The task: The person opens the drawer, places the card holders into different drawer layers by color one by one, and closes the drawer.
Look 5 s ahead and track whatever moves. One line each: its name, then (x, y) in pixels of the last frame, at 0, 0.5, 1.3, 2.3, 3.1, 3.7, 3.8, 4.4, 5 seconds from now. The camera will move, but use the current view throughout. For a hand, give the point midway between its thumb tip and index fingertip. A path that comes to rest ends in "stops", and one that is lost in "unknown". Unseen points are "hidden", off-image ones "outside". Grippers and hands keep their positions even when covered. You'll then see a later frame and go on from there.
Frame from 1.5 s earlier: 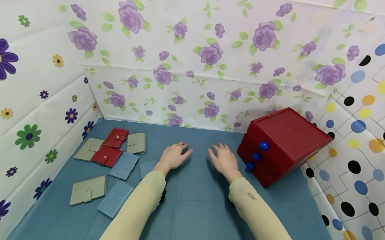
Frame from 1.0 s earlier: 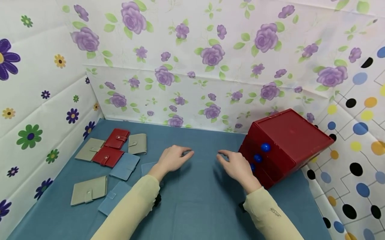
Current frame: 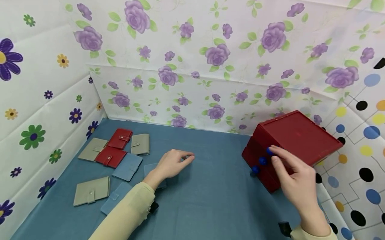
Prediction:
red drawer box with blue knobs: (289, 147) (289, 147) (288, 149) (288, 149) (273, 147) (251, 143) (248, 142) (230, 135) (228, 134)
right hand: (268, 151) (318, 140) (315, 146) (319, 149) (303, 144) (277, 133) (274, 131) (254, 121) (251, 121)

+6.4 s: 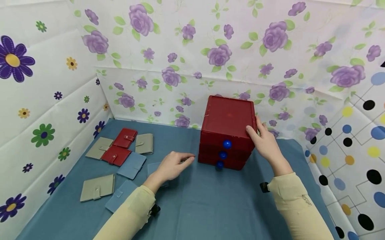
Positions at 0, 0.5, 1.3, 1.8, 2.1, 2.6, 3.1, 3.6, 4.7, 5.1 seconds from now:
left hand: (193, 156) (195, 154) (214, 153) (221, 148) (222, 146) (226, 144) (227, 144) (227, 144) (226, 149) (225, 152)

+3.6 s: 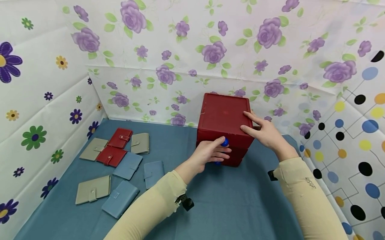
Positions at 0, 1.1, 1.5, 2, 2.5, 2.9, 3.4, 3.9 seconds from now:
left hand: (224, 141) (222, 146) (222, 149) (222, 154) (222, 158) (222, 161) stops

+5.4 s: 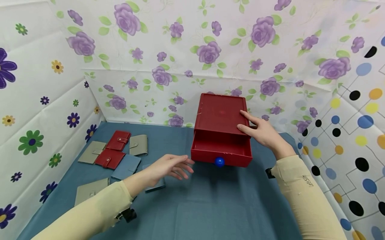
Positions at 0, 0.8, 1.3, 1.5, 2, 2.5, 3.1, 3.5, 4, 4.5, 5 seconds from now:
blue card holder: (155, 185) (155, 185) (155, 185) (155, 185) (155, 185) (155, 179) (155, 180) (156, 179) (158, 179) (159, 178) (161, 176)
left hand: (189, 160) (164, 157) (158, 166) (157, 169) (155, 168) (154, 170) (155, 171) (155, 172) (155, 174) (155, 176) (158, 173)

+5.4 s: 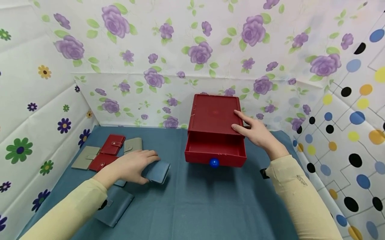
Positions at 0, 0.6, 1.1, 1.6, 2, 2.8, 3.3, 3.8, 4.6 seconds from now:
blue card holder: (155, 171) (155, 158) (160, 148) (171, 140) (188, 136) (209, 139) (206, 141) (206, 143) (209, 148)
left hand: (154, 168) (154, 157) (159, 147) (171, 141) (186, 137) (205, 141) (202, 142) (202, 143) (202, 146)

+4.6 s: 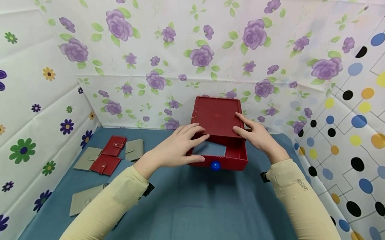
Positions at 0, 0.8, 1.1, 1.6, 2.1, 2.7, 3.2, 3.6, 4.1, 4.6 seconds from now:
left hand: (203, 148) (200, 148) (192, 147) (167, 152) (143, 164) (135, 182) (128, 190) (122, 195) (121, 200) (124, 202)

